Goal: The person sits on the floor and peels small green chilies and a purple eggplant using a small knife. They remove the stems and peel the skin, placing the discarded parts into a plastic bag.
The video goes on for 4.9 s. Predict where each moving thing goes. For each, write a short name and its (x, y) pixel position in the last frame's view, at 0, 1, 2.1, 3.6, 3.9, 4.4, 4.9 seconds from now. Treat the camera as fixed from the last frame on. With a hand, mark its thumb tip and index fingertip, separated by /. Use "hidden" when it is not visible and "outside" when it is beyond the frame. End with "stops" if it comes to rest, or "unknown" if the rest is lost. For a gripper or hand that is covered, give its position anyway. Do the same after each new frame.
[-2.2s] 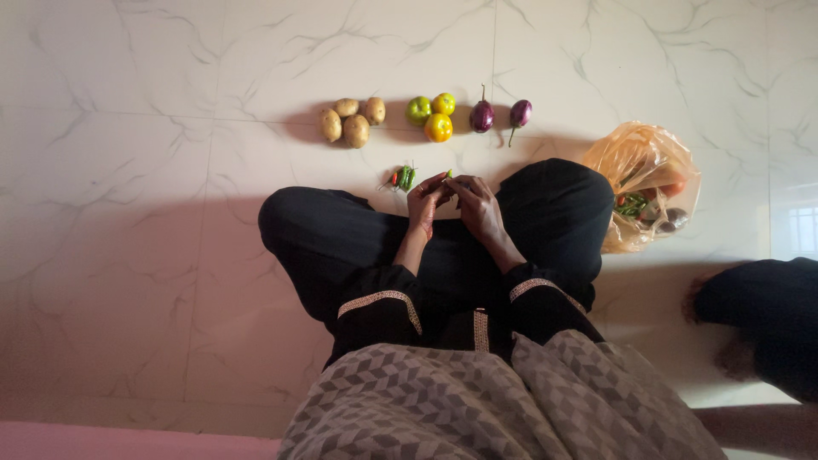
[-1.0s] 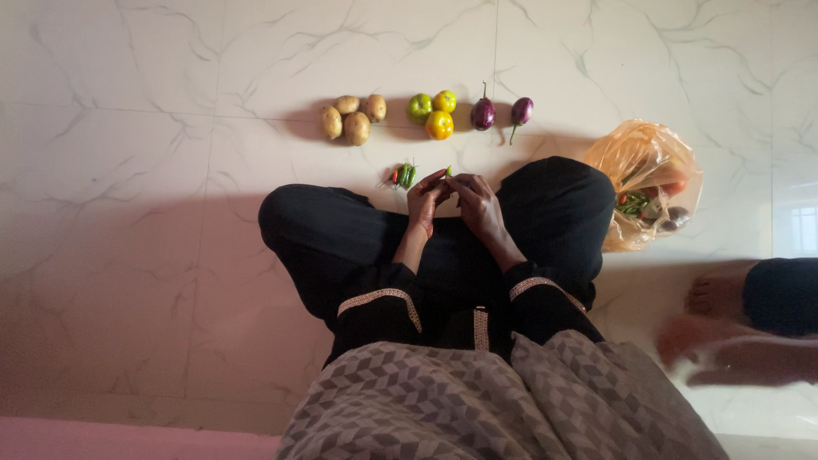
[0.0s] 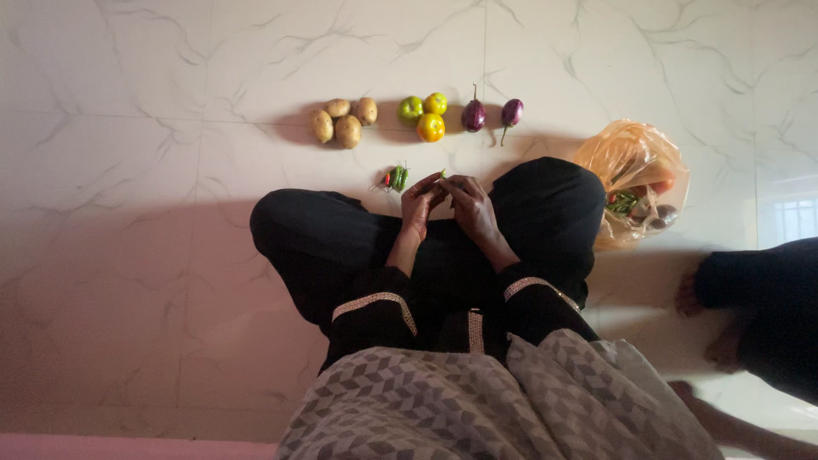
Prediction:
small green chili: (442, 176) (440, 178) (445, 175) (424, 170) (429, 173) (438, 177) (426, 178)
small blue knife: hidden hidden hidden (430, 182) (455, 178) (450, 184) (445, 189)
left hand: (439, 186)/(439, 175) (437, 187)/(438, 174) (439, 192)/(440, 175) (425, 182)/(423, 168) (437, 189)/(438, 176) (433, 189)/(434, 177) (426, 189)/(425, 175)

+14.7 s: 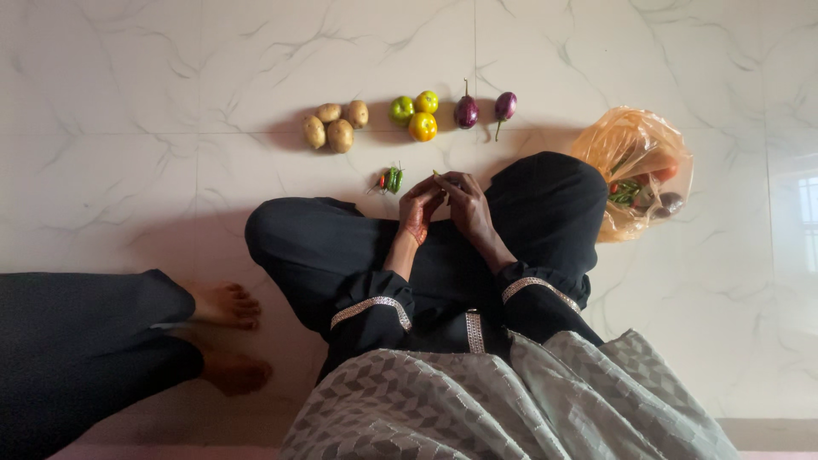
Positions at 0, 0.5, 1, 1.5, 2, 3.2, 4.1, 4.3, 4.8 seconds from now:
left hand: (434, 188)/(435, 177) (432, 187)/(431, 173) (431, 187)/(431, 173) (439, 188)/(439, 172) (441, 187)/(443, 172) (440, 185)/(441, 172) (444, 192)/(443, 177) (434, 186)/(428, 171) (444, 192)/(450, 184)

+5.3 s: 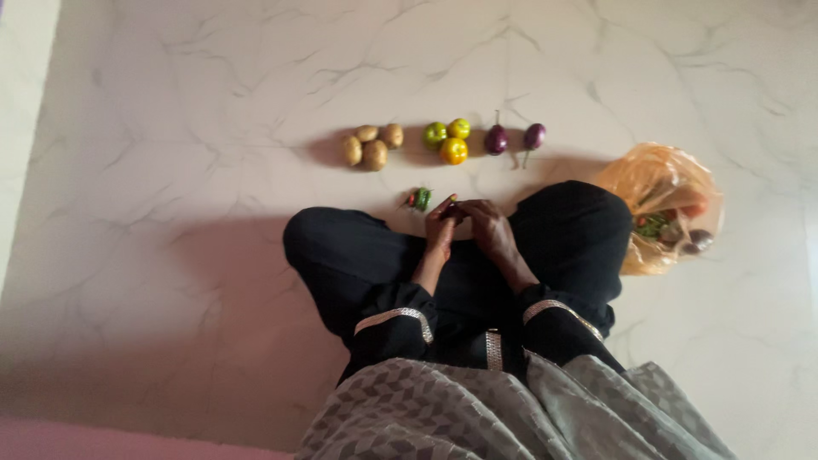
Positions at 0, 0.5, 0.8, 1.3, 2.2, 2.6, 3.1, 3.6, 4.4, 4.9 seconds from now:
small green chili: (454, 201) (449, 199) (446, 197) (457, 204) hidden hidden (461, 201) hidden hidden (417, 193)
left hand: (458, 210)/(456, 194) (458, 217)/(462, 202) (452, 206)/(447, 192) (458, 208)/(462, 201) (462, 214)/(464, 202) (462, 212)/(466, 201) (462, 209)/(465, 196) (471, 216)/(472, 192) (465, 215)/(467, 192) (420, 197)/(415, 188)
right hand: (474, 216)/(462, 205) (468, 213)/(455, 200) (464, 217)/(451, 205) (474, 210)/(462, 194) (473, 209)/(460, 195) (473, 212)/(460, 199) (466, 215)/(461, 199) (474, 209)/(466, 192) (476, 213)/(465, 198) (486, 193)/(481, 184)

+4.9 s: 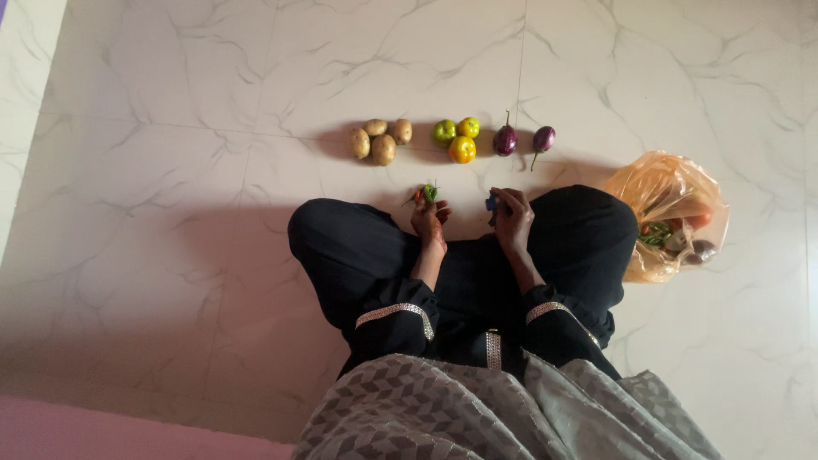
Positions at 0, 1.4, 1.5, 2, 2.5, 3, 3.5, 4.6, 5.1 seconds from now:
small blue knife: (492, 204) (492, 206) (497, 203) (650, 241) (700, 310) (687, 278) (702, 304) (487, 206) hidden
dark purple eggplant: (703, 249) (703, 249) (703, 249) (703, 249) (703, 249) (675, 267) (663, 264) (451, 230) (468, 227)
orange plastic bag: (668, 215) (668, 215) (668, 215) (668, 215) (670, 231) (666, 230) (707, 242) (789, 258) (789, 258)
left hand: (432, 199)/(428, 189) (471, 220)/(473, 208) (474, 210)/(479, 202) (634, 233)/(648, 223) (642, 270)/(645, 259) (658, 279)/(692, 230) (661, 281)/(678, 230) (452, 215)/(446, 217) (457, 210)/(475, 211)
right hand: (500, 198)/(495, 189) (495, 200)/(498, 188) (501, 200)/(503, 190) (647, 248)/(656, 240) (679, 297)/(717, 302) (675, 295)/(683, 280) (679, 297)/(711, 295) (501, 221)/(488, 207) (485, 230)/(477, 211)

